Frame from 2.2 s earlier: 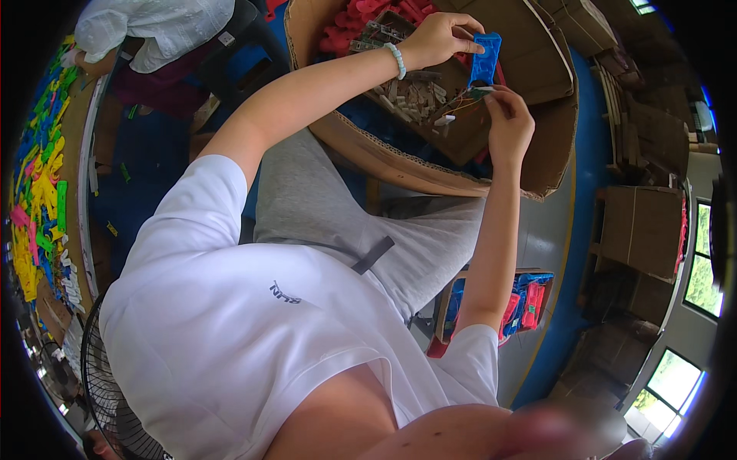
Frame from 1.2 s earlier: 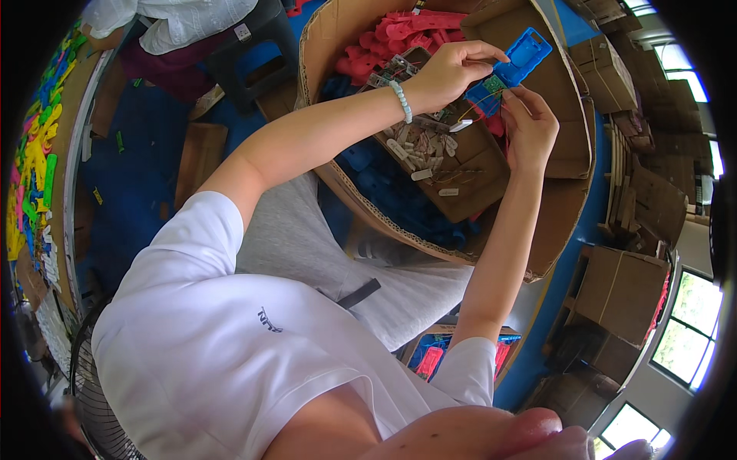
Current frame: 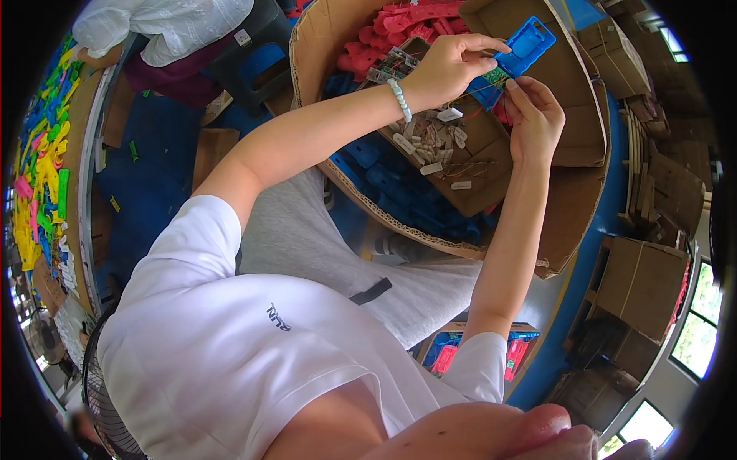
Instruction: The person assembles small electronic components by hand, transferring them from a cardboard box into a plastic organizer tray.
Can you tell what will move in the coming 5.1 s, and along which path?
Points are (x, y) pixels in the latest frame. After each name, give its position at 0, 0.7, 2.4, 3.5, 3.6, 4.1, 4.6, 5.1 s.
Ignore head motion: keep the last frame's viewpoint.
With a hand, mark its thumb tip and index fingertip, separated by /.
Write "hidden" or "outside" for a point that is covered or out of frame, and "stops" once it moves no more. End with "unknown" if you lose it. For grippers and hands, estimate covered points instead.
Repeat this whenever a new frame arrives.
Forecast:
blue plastic toy shell: (511, 62) (510, 64) (493, 81) (492, 83) (491, 82) (495, 82) (496, 83) (495, 88)
green circuit board with wired white piece: (496, 77) (497, 77) (477, 95) (479, 95) (479, 94) (481, 94) (481, 97) (482, 101)
left hand: (495, 66)/(509, 53) (495, 61)/(508, 49) (498, 72)/(504, 80) (502, 73)/(509, 75) (499, 66)/(509, 71) (498, 63)/(512, 70) (504, 73)/(514, 71) (504, 73)/(517, 80)
right hand: (512, 81)/(517, 77) (515, 80)/(521, 77) (552, 93)/(560, 88) (546, 94)/(556, 89) (544, 94)/(553, 86) (548, 94)/(556, 91) (533, 88)/(538, 78) (535, 90)/(541, 82)

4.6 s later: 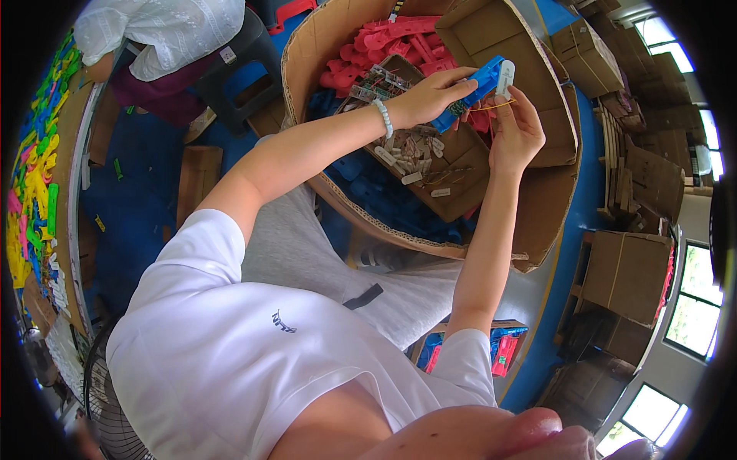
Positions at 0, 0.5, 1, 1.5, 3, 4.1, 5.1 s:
blue plastic toy shell: (471, 93) (470, 99) (472, 110) (466, 114) (482, 96) (409, 198) (409, 198)
green circuit board with wired white piece: (457, 108) (457, 113) (457, 120) (454, 124) (474, 103) hidden hidden
left hand: (478, 86)/(487, 83) (477, 85)/(490, 91) (479, 93)/(493, 104) (480, 101)/(483, 114) (476, 99)/(464, 87) (478, 151)/(470, 138) (423, 291)/(437, 285)
right hand: (505, 98)/(509, 88) (506, 99)/(511, 91) (524, 102)/(525, 99) (515, 99)/(519, 92) (487, 94)/(491, 85) (406, 373)/(405, 371) (414, 371)/(428, 370)

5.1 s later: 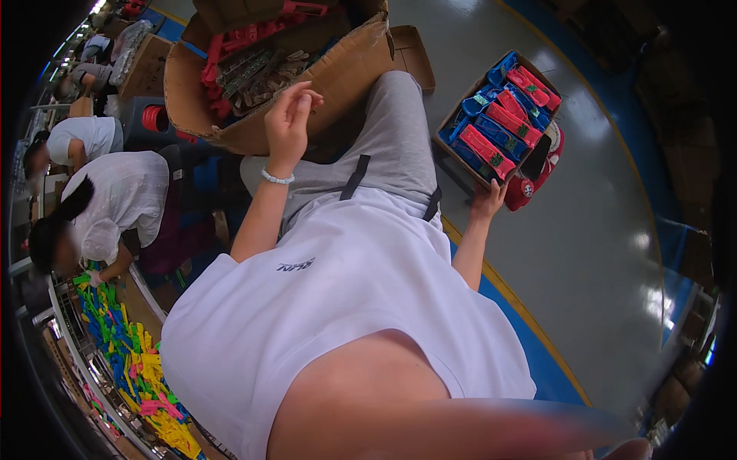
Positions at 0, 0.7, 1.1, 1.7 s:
small cardboard box of red and blue shells: (501, 120) (501, 123) (474, 15) outside
left hand: (306, 96)/(312, 85) (306, 105)/(306, 94) (304, 139)/(298, 131) (309, 164)/(308, 163)
right hand: (492, 182)/(507, 171) (509, 197)/(514, 177) (461, 58)/(456, 40) outside

